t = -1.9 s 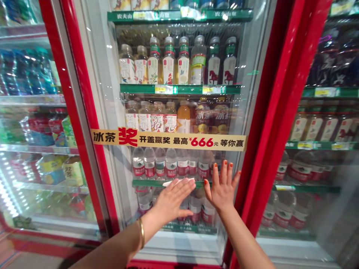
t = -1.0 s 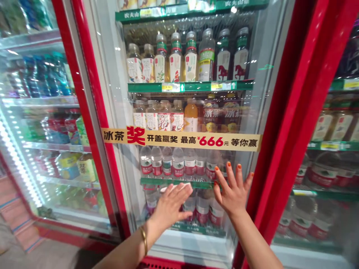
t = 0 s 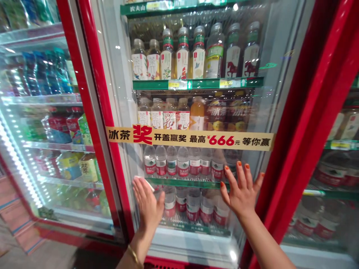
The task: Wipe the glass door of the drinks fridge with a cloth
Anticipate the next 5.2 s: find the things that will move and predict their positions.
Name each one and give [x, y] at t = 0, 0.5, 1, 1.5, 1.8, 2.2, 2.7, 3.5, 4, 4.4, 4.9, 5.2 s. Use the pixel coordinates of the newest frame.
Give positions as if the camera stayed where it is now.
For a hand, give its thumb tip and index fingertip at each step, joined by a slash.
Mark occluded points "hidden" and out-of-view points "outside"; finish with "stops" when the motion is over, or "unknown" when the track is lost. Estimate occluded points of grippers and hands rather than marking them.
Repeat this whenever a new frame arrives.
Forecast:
white wiping tissue: [145, 184] [156, 162] [205, 164] [252, 171] [234, 184] [249, 165] [280, 93] [277, 73] [270, 35] [227, 23] [168, 30] [172, 23]
left hand: [170, 193]/[150, 179] [179, 179]/[156, 161] [189, 193]/[192, 157] [173, 162]/[168, 144] [172, 161]/[167, 144] [171, 161]/[167, 145] [161, 113]/[148, 85] [161, 115]/[148, 88] [152, 118]/[135, 89] [152, 118]/[134, 90] [150, 117]/[122, 92] [149, 120]/[118, 92]
right hand: [221, 181]/[227, 168] [223, 181]/[228, 168] [213, 172]/[213, 161] [225, 182]/[240, 167] [205, 198]/[222, 177] [212, 178]/[232, 156] [223, 134]/[256, 103] [215, 114]/[234, 73] [206, 86]/[230, 38] [174, 84]/[186, 42] [137, 74]/[137, 46] [130, 64]/[130, 43]

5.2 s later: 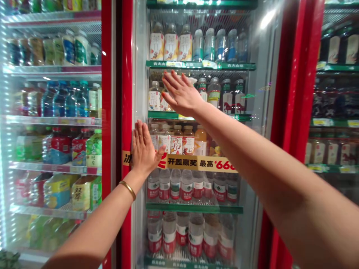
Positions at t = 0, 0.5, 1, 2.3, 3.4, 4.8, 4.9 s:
white wiping tissue: [190, 81] [252, 132] [226, 190] [215, 221] [211, 187] [169, 203] [199, 200]
left hand: [164, 146]/[143, 122] [172, 156]/[172, 135] [178, 170]/[181, 154] [156, 205]/[154, 192] [157, 205]/[154, 193] [156, 218]/[146, 204] [159, 214]/[156, 201]
right hand: [156, 103]/[155, 87] [216, 151]/[231, 126] [208, 207]/[217, 182] [197, 236]/[203, 210] [191, 211]/[202, 192] [160, 227]/[151, 209] [184, 218]/[179, 198]

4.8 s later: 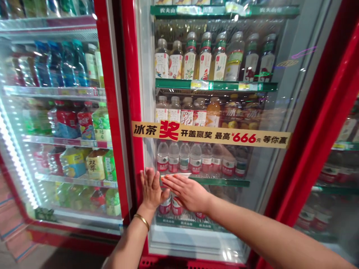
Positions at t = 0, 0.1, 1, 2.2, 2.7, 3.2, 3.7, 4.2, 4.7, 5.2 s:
white wiping tissue: [181, 176] [212, 173] [251, 196] [240, 216] [253, 189] [236, 218] [252, 180] [261, 183] [250, 202] [249, 199]
left hand: [169, 188]/[159, 174] [171, 184]/[169, 173] [178, 192]/[180, 181] [171, 194]/[174, 185] [169, 195]/[171, 185] unknown
right hand: [173, 195]/[163, 180] [196, 189]/[192, 171] [224, 201]/[242, 189] [222, 221]/[243, 215] [220, 197]/[247, 185] [211, 227]/[230, 215] [218, 192]/[244, 180] [236, 192]/[260, 182] [222, 207]/[242, 195] [220, 207]/[241, 195]

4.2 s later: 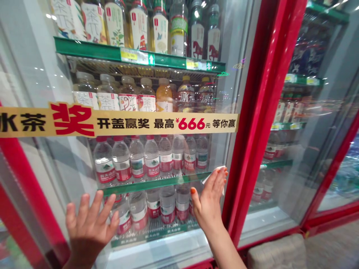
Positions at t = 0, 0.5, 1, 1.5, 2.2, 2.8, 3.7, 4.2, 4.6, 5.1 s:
white wiping tissue: [216, 173] [208, 195] [207, 192] [208, 193] [203, 192] [212, 163] [175, 164] [143, 190] [121, 180] [115, 182]
left hand: [116, 208]/[113, 198] [115, 208]/[114, 199] [116, 212]/[112, 198] [115, 208]/[113, 198] [117, 207]/[114, 198] [117, 207]/[115, 198] [116, 209]/[108, 198] [108, 211]/[89, 201] [106, 212]/[70, 211] [96, 216]/[74, 212]
right hand: [193, 188]/[215, 173] [181, 209]/[199, 191] [180, 209]/[199, 191] [178, 208]/[198, 190] [171, 211]/[189, 183] [182, 184]/[204, 165] [151, 199]/[161, 169] [123, 234]/[120, 192] [100, 220]/[97, 185] [101, 213]/[78, 189]

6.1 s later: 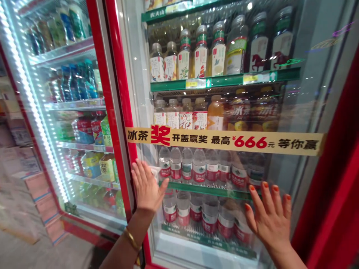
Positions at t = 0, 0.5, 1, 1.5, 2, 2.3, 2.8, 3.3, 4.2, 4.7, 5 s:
white wiping tissue: [153, 171] [167, 175] [192, 175] [210, 194] [208, 206] [208, 169] [221, 179] [192, 217] [206, 232] [176, 226] [196, 221]
left hand: [171, 183]/[148, 168] [181, 193]/[159, 175] [201, 195]/[180, 168] [214, 208]/[209, 175] [216, 220]/[212, 190] [217, 192]/[206, 163] [226, 205]/[218, 171] [193, 221]/[181, 200] [212, 238]/[199, 216] [187, 224]/[171, 213] [198, 225]/[180, 210]
right hand: [245, 204]/[252, 189] [247, 204]/[252, 189] [244, 204]/[252, 190] [246, 204]/[253, 190] [246, 204]/[253, 189] [242, 201]/[261, 187] stops

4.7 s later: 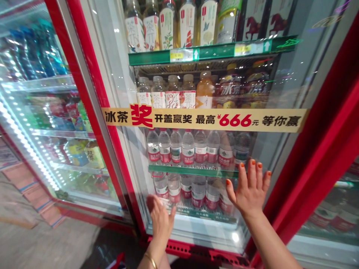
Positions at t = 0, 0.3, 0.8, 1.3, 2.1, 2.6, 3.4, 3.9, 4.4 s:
white wiping tissue: [165, 203] [184, 198] [187, 198] [174, 196] [211, 189] [210, 182] [166, 152] [194, 199] [306, 180]
left hand: [175, 201]/[160, 193] [185, 201]/[168, 189] [194, 201]/[176, 186] [183, 197]/[166, 185] [212, 198]/[205, 177] [212, 192]/[200, 169] [172, 158]/[151, 145] [186, 191]/[188, 188] [162, 171]/[160, 156]
right hand: [227, 179]/[241, 165] [227, 180]/[242, 165] [227, 179]/[241, 165] [226, 178]/[241, 165] [227, 178]/[241, 165] [227, 178]/[242, 165] [227, 177]/[241, 166] [201, 215]/[210, 182] [276, 181]/[290, 174]

